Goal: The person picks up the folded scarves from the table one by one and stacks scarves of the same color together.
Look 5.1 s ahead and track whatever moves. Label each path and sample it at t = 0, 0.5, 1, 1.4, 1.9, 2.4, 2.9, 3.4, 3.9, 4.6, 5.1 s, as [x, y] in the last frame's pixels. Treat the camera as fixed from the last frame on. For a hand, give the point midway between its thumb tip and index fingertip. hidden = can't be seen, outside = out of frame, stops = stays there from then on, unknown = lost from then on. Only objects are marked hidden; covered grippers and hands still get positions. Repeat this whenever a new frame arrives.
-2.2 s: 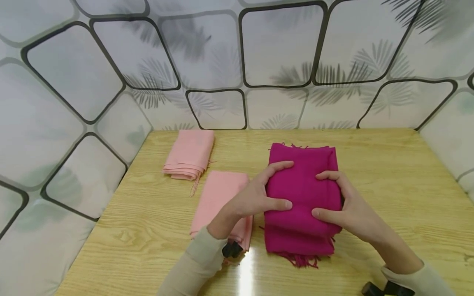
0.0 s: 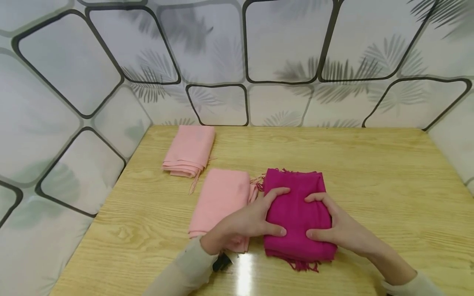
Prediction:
left hand: [290, 208] [289, 208] [291, 207] [294, 211] [293, 213] [293, 212] [246, 188] [184, 151] [174, 140] [187, 152] [188, 148]
right hand: [306, 215] [305, 215] [305, 209] [299, 210] [303, 211] [302, 210] [313, 213] [250, 169] [226, 135] [206, 129] [203, 147]

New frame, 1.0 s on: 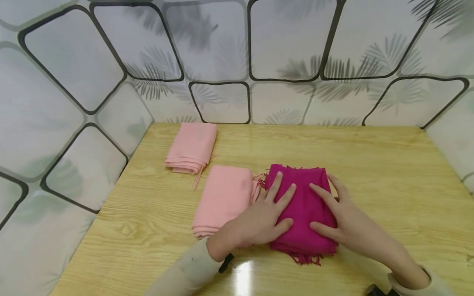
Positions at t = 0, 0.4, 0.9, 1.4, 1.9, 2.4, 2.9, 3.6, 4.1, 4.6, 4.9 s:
left hand: [294, 202] [297, 206] [297, 208] [296, 208] [251, 184] [187, 147] [177, 137] [189, 149] [191, 146] [195, 148] [201, 147]
right hand: [308, 205] [302, 206] [306, 207] [305, 206] [315, 208] [255, 165] [230, 132] [209, 126] [205, 144] stops

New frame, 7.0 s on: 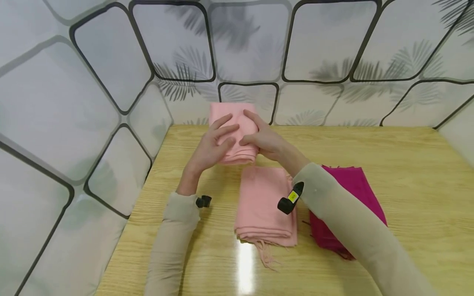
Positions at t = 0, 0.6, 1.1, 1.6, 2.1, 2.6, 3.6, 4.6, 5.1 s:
folded light pink scarf: [233, 133] [250, 134] [269, 154] [283, 172] [298, 189] [289, 197] [270, 198] [267, 200] [271, 199]
left hand: [236, 133] [253, 137] [271, 158] [286, 178] [298, 193] [288, 200] [270, 201] stops
right hand: [240, 126] [257, 128] [276, 148] [291, 167] [307, 184] [296, 191] [280, 192] [275, 194] [280, 195]

